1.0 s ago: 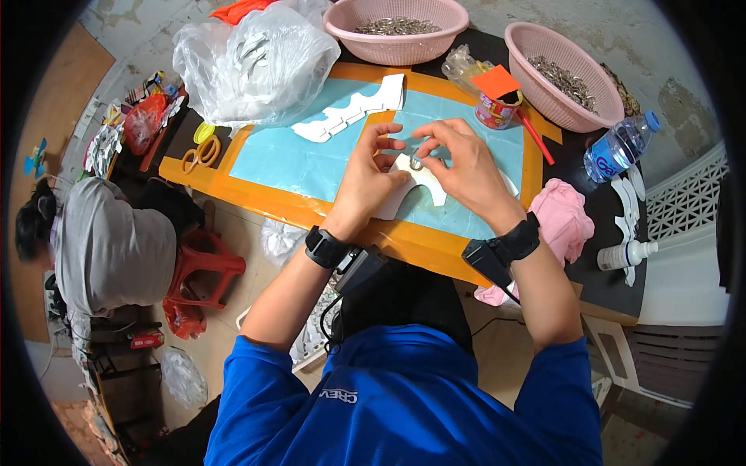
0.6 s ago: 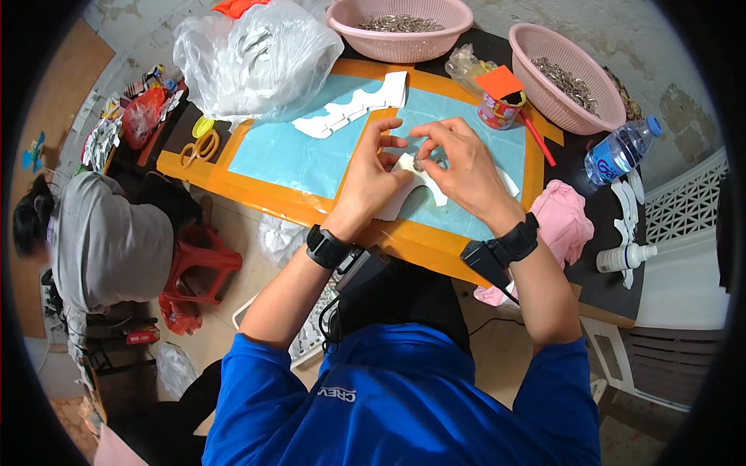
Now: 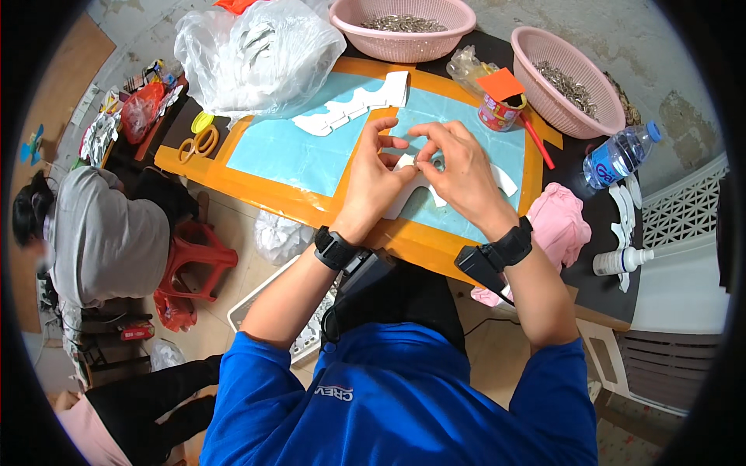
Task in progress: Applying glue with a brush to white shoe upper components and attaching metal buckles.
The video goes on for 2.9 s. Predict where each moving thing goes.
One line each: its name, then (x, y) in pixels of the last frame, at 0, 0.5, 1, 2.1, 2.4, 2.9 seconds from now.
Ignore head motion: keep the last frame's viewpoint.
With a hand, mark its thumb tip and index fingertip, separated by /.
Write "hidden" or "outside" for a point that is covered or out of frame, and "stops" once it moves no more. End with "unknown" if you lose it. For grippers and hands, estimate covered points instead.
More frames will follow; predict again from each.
right hand: (426, 161)/(414, 135) (426, 162)/(426, 133) (423, 164)/(418, 136) (400, 175)/(401, 170) (548, 319)/(541, 315) (677, 382)/(664, 388)

